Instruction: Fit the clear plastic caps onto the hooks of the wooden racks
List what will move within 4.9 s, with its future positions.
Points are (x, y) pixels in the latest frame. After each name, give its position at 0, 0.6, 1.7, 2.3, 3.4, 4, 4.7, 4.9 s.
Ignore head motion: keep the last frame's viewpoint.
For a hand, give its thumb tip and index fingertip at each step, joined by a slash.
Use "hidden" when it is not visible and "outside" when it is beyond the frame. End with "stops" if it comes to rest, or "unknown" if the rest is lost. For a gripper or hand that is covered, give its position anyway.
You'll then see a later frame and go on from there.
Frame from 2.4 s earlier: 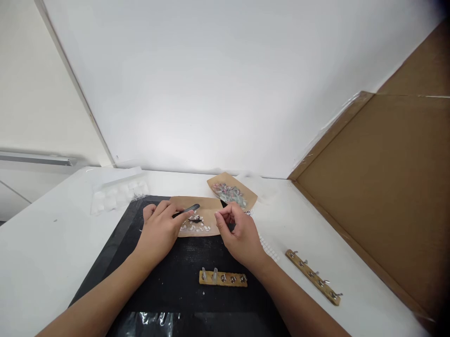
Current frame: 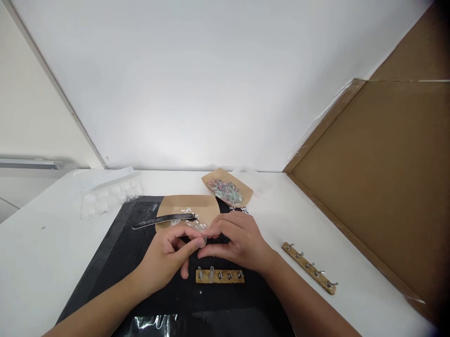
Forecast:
clear plastic cap: (204, 238) (220, 262) (222, 274) (221, 274) (232, 262) (234, 267) (230, 273) (231, 273)
left hand: (204, 239)/(203, 241) (194, 240)/(202, 242) (204, 262)/(204, 265) (204, 264)/(201, 269) (219, 286)/(228, 279) stops
right hand: (201, 248)/(204, 235) (217, 283)/(224, 261) (223, 294)/(224, 271) (221, 295)/(224, 271) (232, 279)/(235, 258) (236, 290)/(235, 264) (232, 293)/(232, 271) (232, 294)/(234, 272)

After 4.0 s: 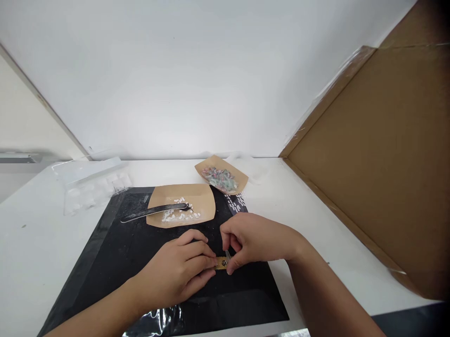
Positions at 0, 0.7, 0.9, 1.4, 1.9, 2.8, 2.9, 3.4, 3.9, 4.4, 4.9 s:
clear plastic cap: (228, 255) (225, 261) (225, 261) (238, 253) (238, 259) (237, 259) (237, 259) (236, 258) (234, 260) stops
right hand: (229, 277)/(229, 252) (225, 281)/(227, 259) (226, 281)/(228, 259) (240, 271)/(239, 251) (242, 280)/(240, 260) (237, 278)/(238, 263) (238, 278)/(237, 264) (238, 277)/(236, 260) (236, 265)/(233, 262) (236, 261)/(235, 260) (232, 258)/(234, 259)

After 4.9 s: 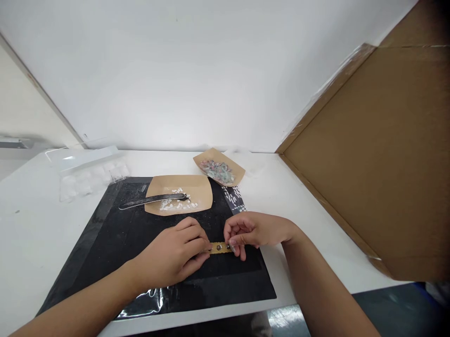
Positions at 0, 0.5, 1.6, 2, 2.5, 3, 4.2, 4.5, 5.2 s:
left hand: (207, 255)/(212, 252) (208, 255)/(212, 252) (207, 254)/(213, 251) (206, 254)/(213, 251) (202, 243)/(208, 240) (109, 166)/(126, 166) (146, 191)/(146, 189) (144, 188)/(146, 190) (165, 185)/(169, 191)
right hand: (227, 243)/(229, 245) (227, 247)/(230, 249) (228, 247)/(230, 249) (227, 242)/(228, 245) (228, 232)/(230, 235) (230, 198)/(223, 203) (247, 181)/(221, 185) (261, 177)/(218, 192) (207, 204)/(206, 189)

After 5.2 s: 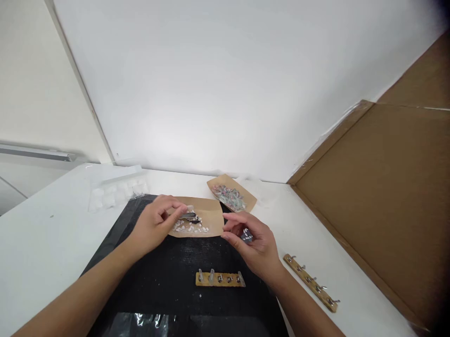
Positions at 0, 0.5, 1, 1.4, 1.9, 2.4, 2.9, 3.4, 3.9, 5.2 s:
black nail file: (171, 215) (171, 215) (171, 215) (173, 215) (172, 213) (193, 218) (196, 223) stops
clear plastic cap: (189, 208) (197, 223) (213, 216) (212, 216) (226, 206) (218, 212) (218, 215) (214, 217) (214, 215) (211, 216)
left hand: (185, 207)/(186, 212) (200, 223)/(201, 237) (174, 210)/(171, 208) (173, 216)/(169, 216) (175, 214)/(171, 215) (193, 222)/(192, 227) (197, 225)/(196, 237) (198, 225)/(199, 236) stops
right hand: (223, 230)/(222, 215) (201, 228)/(197, 224) (217, 218)/(215, 220) (215, 219)/(213, 221) (228, 205)/(227, 213) (221, 215)/(219, 215) (220, 219)/(220, 219) (218, 218)/(218, 223) (218, 216)/(219, 220) (212, 219)/(213, 225)

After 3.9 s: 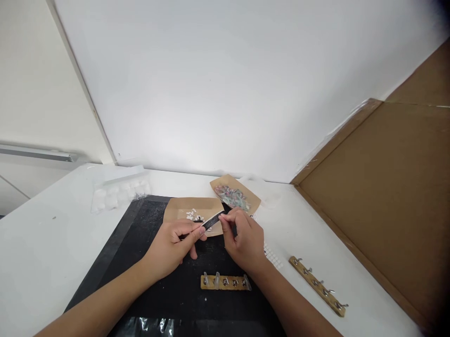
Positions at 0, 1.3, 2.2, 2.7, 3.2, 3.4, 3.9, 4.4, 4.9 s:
clear plastic cap: (220, 216) (217, 218) (213, 221) (220, 214) (219, 218) (214, 220) (220, 217) (218, 219) (214, 223)
right hand: (224, 217)/(225, 222) (218, 220)/(220, 227) (216, 221)/(218, 228) (222, 216)/(223, 224) (221, 218)/(222, 226) (218, 220)/(219, 228) (221, 218)/(223, 225) (221, 220)/(221, 227) (218, 222)/(218, 229)

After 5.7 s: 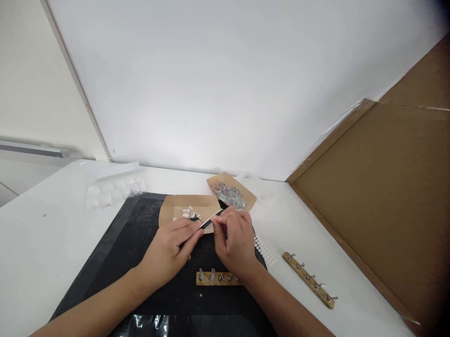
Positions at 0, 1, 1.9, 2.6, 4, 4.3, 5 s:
clear plastic cap: (212, 219) (216, 215) (211, 221) (222, 212) (215, 218) stops
left hand: (200, 233)/(209, 231) (198, 227)/(202, 238) (201, 227)/(204, 239) (200, 228)/(202, 237) stops
right hand: (216, 218)/(217, 225) (219, 217)/(219, 223) (215, 222)/(216, 228) (224, 214)/(224, 218) (218, 218)/(218, 224) stops

